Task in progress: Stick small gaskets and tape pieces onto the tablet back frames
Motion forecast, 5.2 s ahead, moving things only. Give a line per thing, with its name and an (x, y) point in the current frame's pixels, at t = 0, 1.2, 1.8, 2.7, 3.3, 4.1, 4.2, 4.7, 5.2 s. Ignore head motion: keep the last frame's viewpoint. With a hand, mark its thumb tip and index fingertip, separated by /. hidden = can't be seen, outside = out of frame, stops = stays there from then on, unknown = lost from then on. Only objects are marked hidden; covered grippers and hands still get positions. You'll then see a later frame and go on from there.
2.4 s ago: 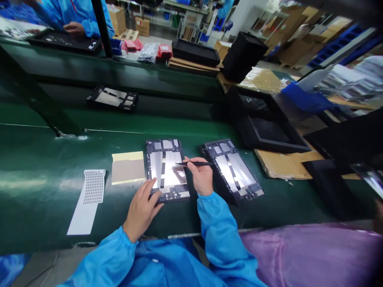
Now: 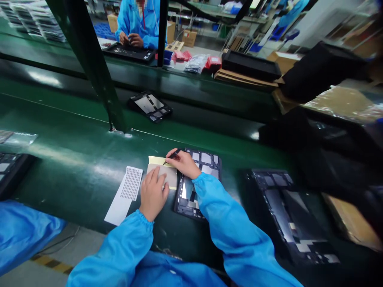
black tweezers: (172, 157) (228, 211) (227, 211) (224, 209) (217, 213) (230, 218) (233, 217) (231, 217) (235, 215)
left hand: (165, 183)/(166, 175) (199, 218)/(198, 215) (198, 217)/(196, 214) (198, 217)/(196, 214) (200, 220)/(202, 217) (188, 215)/(191, 215) (181, 217)/(185, 217) (158, 216)/(161, 217) (131, 185)/(130, 173)
right hand: (165, 159)/(166, 158) (219, 213)/(218, 211) (216, 214)/(215, 212) (215, 213)/(213, 213) (212, 215)/(210, 215) (218, 218)/(217, 219) (220, 218)/(220, 219) (219, 218)/(220, 219) (221, 212)/(221, 212)

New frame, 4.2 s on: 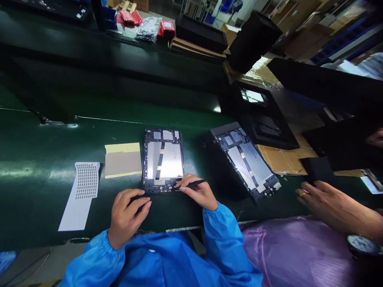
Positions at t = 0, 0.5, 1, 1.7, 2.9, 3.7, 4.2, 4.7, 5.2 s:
black tweezers: (190, 184) (189, 185) (191, 182) (150, 196) (190, 202) stops
white gasket sticker sheet: (81, 195) (81, 195) (81, 195) (110, 230) (83, 205) stops
left hand: (145, 200)/(148, 199) (121, 208)/(125, 207) (84, 186)/(78, 173) (118, 209)/(120, 204) (157, 201)/(162, 196) (157, 196)/(161, 194) (157, 196)/(161, 194) (162, 197)/(165, 192) (163, 197)/(165, 192)
right hand: (180, 189)/(181, 189) (180, 189)/(181, 189) (181, 183)/(181, 184) (137, 199)/(140, 196) (179, 197)/(180, 197) stops

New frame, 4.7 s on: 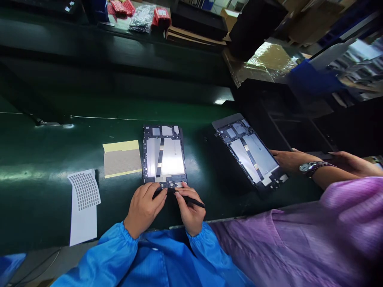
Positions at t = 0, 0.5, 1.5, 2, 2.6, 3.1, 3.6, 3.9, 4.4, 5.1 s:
black tweezers: (189, 199) (190, 199) (156, 135) (185, 145) (222, 158) (172, 149) (124, 141) (124, 140) (123, 141) (145, 141)
white gasket sticker sheet: (84, 206) (84, 206) (84, 206) (84, 206) (84, 206) (82, 207) (72, 201) stops
black tablet back frame: (164, 156) (164, 156) (156, 106) (141, 102) stops
black tablet back frame: (249, 152) (249, 152) (249, 152) (237, 140) (199, 166) (173, 165) stops
left hand: (163, 195)/(166, 190) (164, 195)/(166, 190) (134, 94)/(126, 81) (210, 146)/(209, 145) (175, 165)/(171, 149) (107, 211)/(91, 197) (124, 172)/(124, 162) stops
right hand: (178, 194)/(178, 194) (179, 194)/(179, 195) (147, 141)/(146, 130) (248, 133)/(247, 134) (218, 156)/(215, 161) (153, 141)/(153, 154) (114, 146)/(121, 143) (115, 146)/(121, 144) (114, 146)/(119, 142) (134, 149)/(138, 145)

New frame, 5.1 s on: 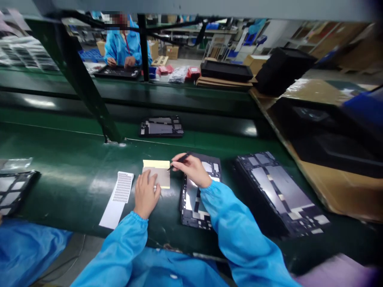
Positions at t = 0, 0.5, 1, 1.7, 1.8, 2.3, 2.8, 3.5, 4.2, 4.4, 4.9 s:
black tweezers: (180, 160) (230, 219) (217, 206) (214, 209) (214, 209) (217, 209) (162, 158) (160, 158) (231, 217) stops
left hand: (157, 184)/(157, 177) (191, 219)/(193, 217) (191, 216)/(194, 213) (192, 216)/(194, 213) (192, 216)/(193, 213) (193, 218)/(194, 214) (159, 183)/(158, 174) (159, 184)/(159, 175) (204, 222)/(205, 216) (201, 219)/(202, 215) (202, 220)/(202, 216)
right hand: (172, 165)/(173, 163) (219, 217)/(217, 217) (208, 212)/(206, 212) (206, 214)/(203, 214) (206, 215)/(203, 215) (208, 216)/(207, 215) (156, 160)/(159, 159) (154, 161)/(157, 161) (221, 219)/(218, 217) stops

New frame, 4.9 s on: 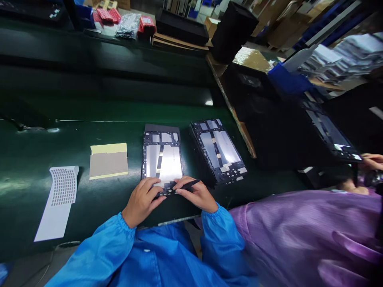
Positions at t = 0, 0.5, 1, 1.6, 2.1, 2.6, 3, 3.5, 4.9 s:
black tweezers: (186, 185) (185, 186) (187, 188) (179, 176) (127, 190) (128, 191) (131, 189) (130, 190) (187, 203)
white gasket sticker sheet: (57, 203) (57, 203) (57, 203) (57, 203) (93, 228) (100, 227) (101, 225) (100, 226) (78, 209)
left hand: (163, 195)/(162, 192) (163, 195)/(162, 191) (163, 195)/(162, 191) (74, 188)/(68, 173) (88, 206)/(92, 204) (98, 207)/(103, 205) (100, 206)/(104, 204) (102, 206)/(104, 204) (157, 202)/(161, 195)
right hand: (177, 191)/(174, 191) (176, 191)/(174, 192) (177, 193)/(175, 193) (168, 182)/(166, 182) (114, 195)/(113, 194) (115, 195)/(115, 194) (118, 194)/(118, 193) (116, 195)/(117, 194) (175, 197)/(175, 199)

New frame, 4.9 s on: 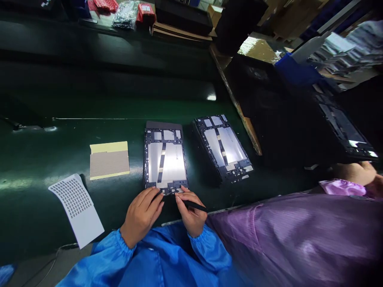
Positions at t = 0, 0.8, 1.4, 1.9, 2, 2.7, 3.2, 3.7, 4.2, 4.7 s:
black tweezers: (191, 204) (194, 201) (182, 195) (167, 155) (157, 138) (253, 149) (197, 177) (177, 163) (105, 141) (104, 146)
white gasket sticker sheet: (78, 210) (78, 210) (78, 210) (78, 210) (78, 210) (78, 210) (78, 210) (68, 201) (60, 205) (60, 205)
black tablet back frame: (165, 158) (165, 158) (155, 158) (153, 135) (150, 123) (138, 98) stops
black tablet back frame: (346, 130) (346, 130) (346, 130) (346, 130) (346, 130) (226, 146) (172, 171) (159, 174) stops
left hand: (160, 203)/(163, 195) (166, 202)/(168, 196) (144, 192)/(125, 174) (139, 155)/(122, 134) (136, 151)/(118, 133) (209, 171)/(198, 151) (153, 189)/(145, 168) (88, 214)/(78, 197) (114, 179)/(114, 176) (110, 182)/(111, 183)
right hand: (178, 197)/(178, 199) (180, 196)/(181, 197) (173, 192)/(170, 183) (157, 155)/(156, 157) (150, 133)/(151, 143) (253, 142)/(249, 155) (197, 180)/(192, 176) (173, 156)/(167, 164) (95, 145)/(104, 143) (95, 151)/(104, 150)

